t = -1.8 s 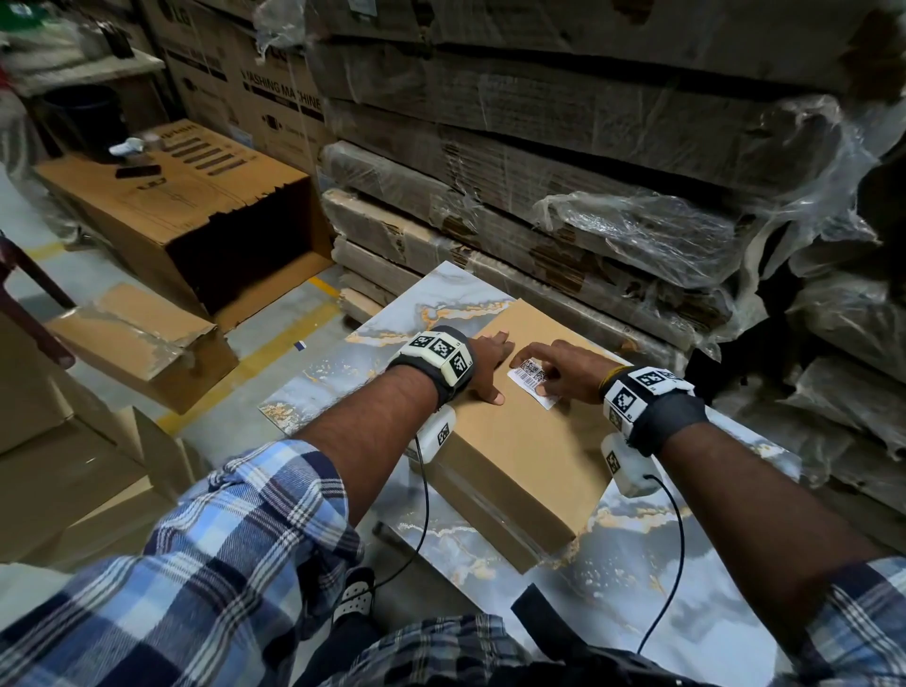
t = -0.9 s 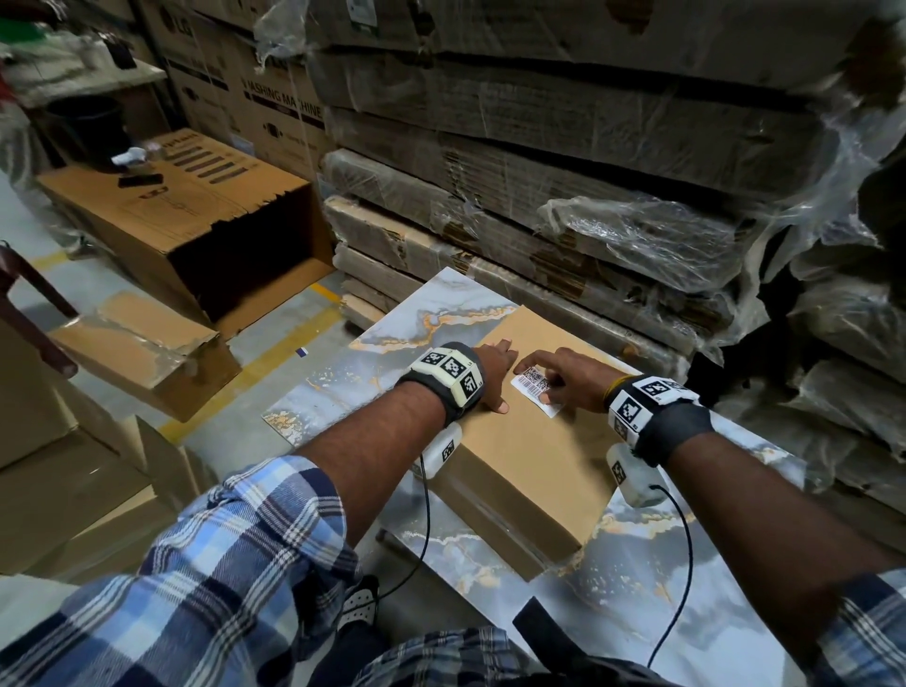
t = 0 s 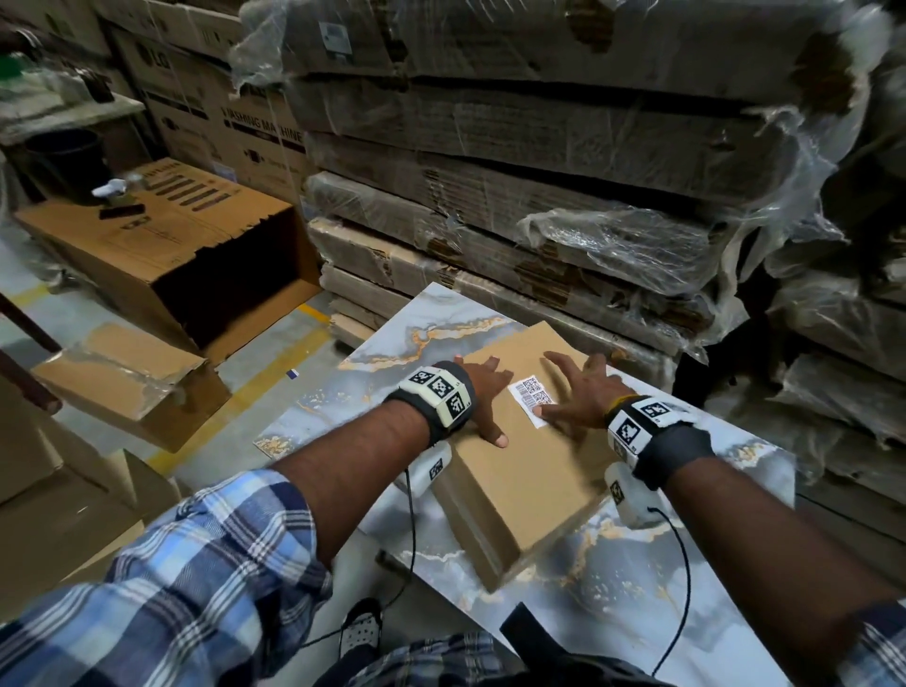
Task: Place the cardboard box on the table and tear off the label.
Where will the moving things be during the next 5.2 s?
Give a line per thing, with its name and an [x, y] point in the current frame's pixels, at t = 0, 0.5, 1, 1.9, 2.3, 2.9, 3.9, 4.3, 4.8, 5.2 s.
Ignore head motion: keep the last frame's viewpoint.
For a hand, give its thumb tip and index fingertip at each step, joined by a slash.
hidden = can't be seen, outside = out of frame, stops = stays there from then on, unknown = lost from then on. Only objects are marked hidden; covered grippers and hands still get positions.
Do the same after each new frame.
left hand: [499, 443]/[508, 369] [481, 443]/[520, 376] [475, 439]/[489, 363] stops
right hand: [531, 415]/[546, 354] [510, 419]/[519, 367] [526, 432]/[523, 383] [529, 433]/[526, 393] stops

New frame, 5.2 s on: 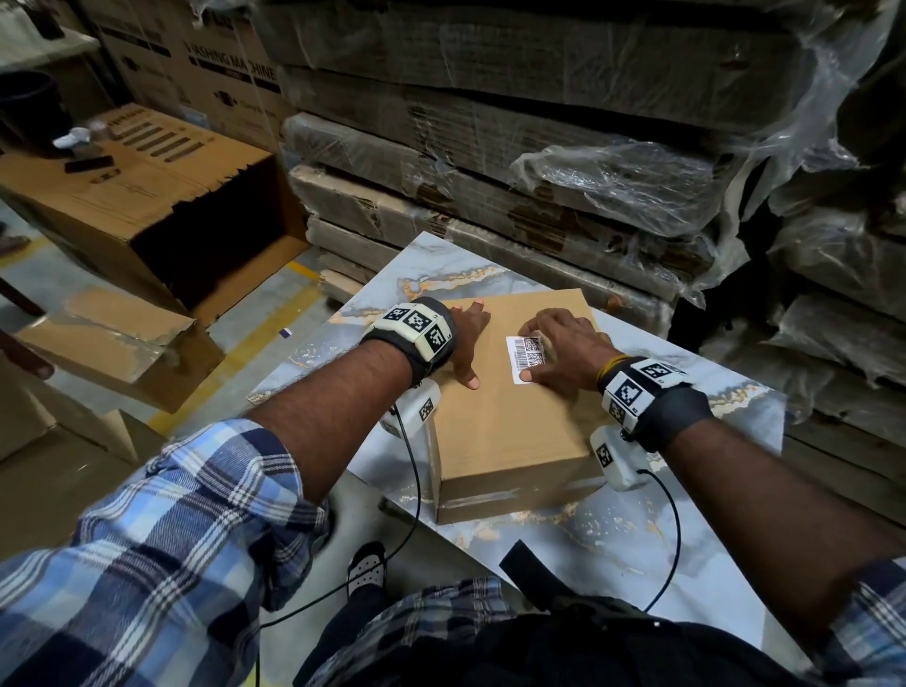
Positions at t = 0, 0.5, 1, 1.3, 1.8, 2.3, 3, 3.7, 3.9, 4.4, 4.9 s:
right hand: [524, 377]/[523, 334] [523, 376]/[521, 340] [523, 376]/[520, 337] [523, 377]/[519, 338] [522, 376]/[517, 332] [522, 377]/[519, 339] [524, 375]/[516, 329] [524, 377]/[529, 334] [524, 377]/[527, 335] [523, 356]/[523, 329] [529, 326]/[529, 322]

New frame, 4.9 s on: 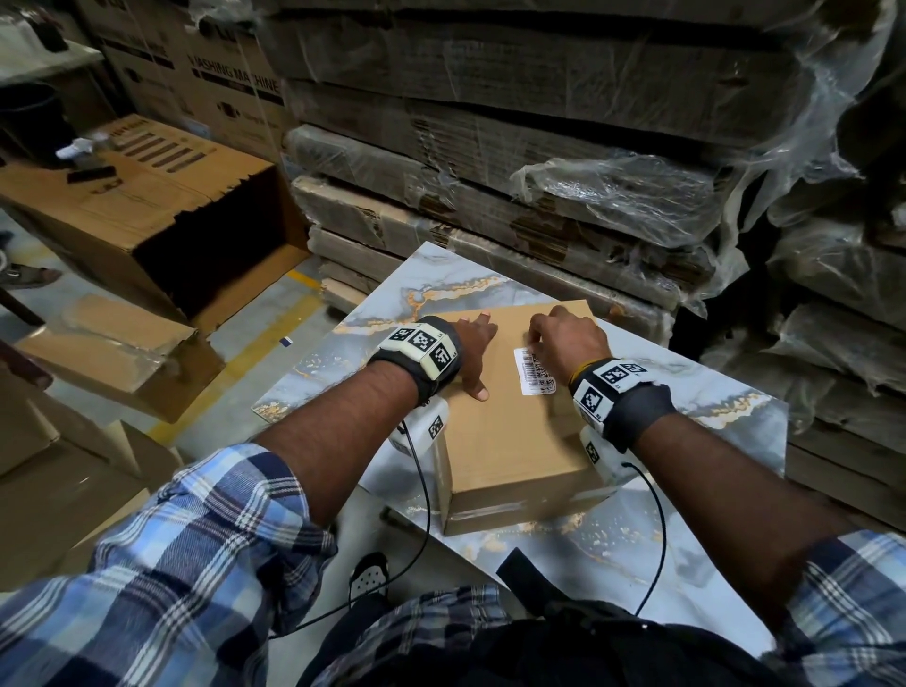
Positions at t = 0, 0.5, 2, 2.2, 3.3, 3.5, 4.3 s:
white barcode label: [534, 371] [534, 371] [535, 371] [536, 371] [535, 366] [535, 365] [518, 318]
left hand: [477, 397]/[487, 330] [478, 400]/[487, 333] [515, 342]/[517, 346] [515, 342]/[517, 343] [512, 343]/[513, 333] [510, 342]/[511, 332] [493, 307]/[486, 305]
right hand: [536, 337]/[536, 333] [537, 338]/[534, 330] [539, 356]/[543, 324] [543, 357]/[552, 354] [547, 343]/[552, 339] [548, 339]/[553, 337] [554, 343]/[555, 290]

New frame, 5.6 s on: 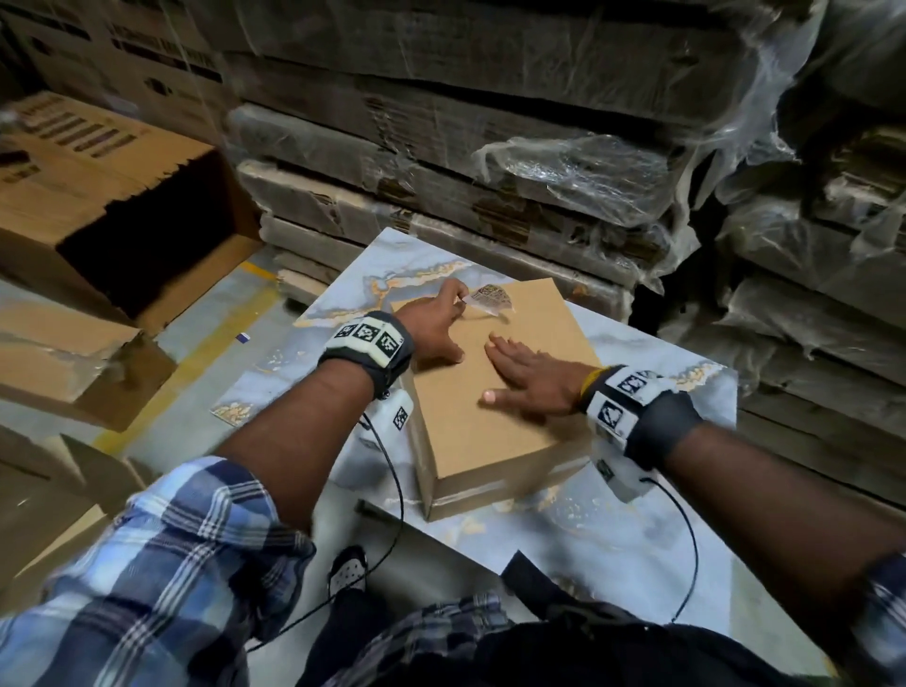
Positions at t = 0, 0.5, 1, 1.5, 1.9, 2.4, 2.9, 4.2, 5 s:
right hand: [481, 398]/[487, 343] [469, 384]/[490, 327] [464, 398]/[487, 337] [467, 431]/[478, 363] [471, 425]/[484, 357] [480, 438]/[485, 370] [490, 431]/[490, 366] [484, 423]/[487, 362] [486, 445]/[488, 376]

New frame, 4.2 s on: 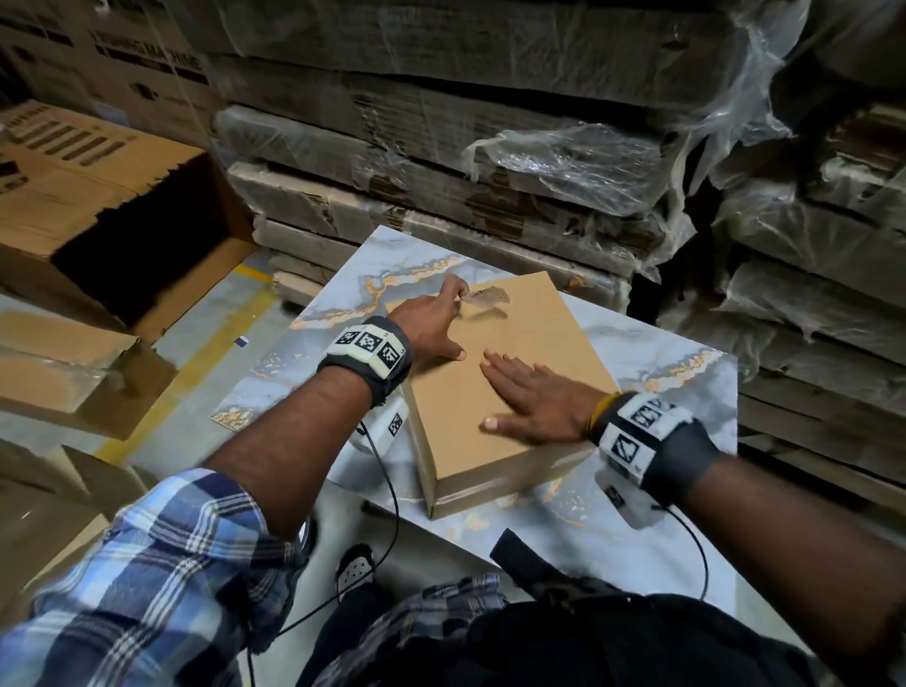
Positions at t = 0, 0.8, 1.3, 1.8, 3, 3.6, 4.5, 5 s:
right hand: [482, 421]/[484, 360] [485, 443]/[486, 373] [487, 435]/[489, 370] [483, 410]/[490, 352] [481, 447]/[484, 379] [471, 393]/[486, 338] [474, 394]/[491, 338] [463, 399]/[482, 340]

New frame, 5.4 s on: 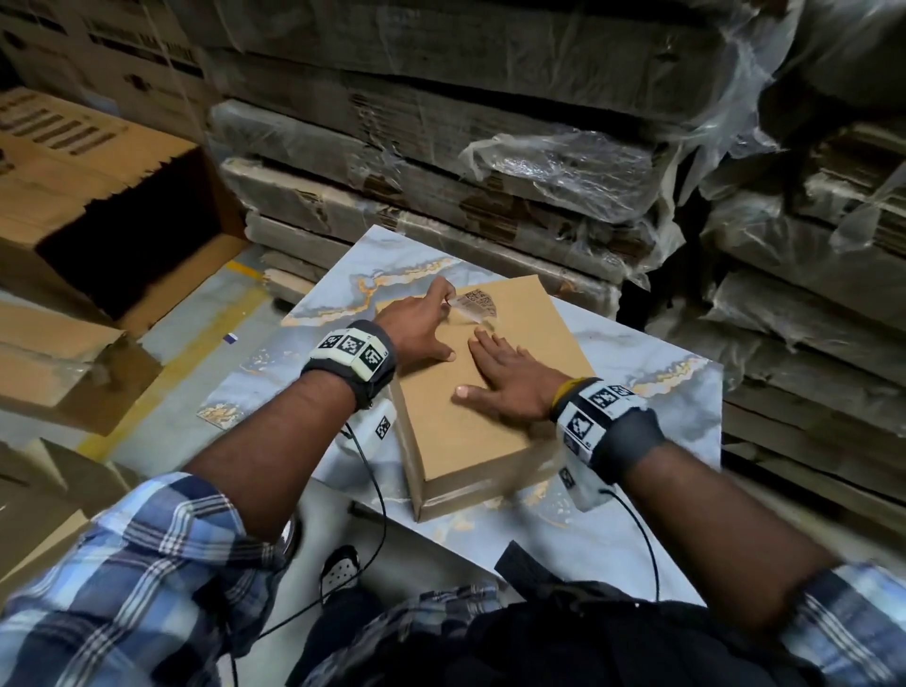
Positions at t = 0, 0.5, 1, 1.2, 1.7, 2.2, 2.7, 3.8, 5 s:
right hand: [457, 394]/[471, 341] [453, 402]/[468, 342] [454, 425]/[468, 358] [479, 420]/[482, 361] [474, 402]/[483, 346] [462, 395]/[478, 338] [446, 402]/[463, 342] [487, 452]/[486, 383] [457, 448]/[462, 375]

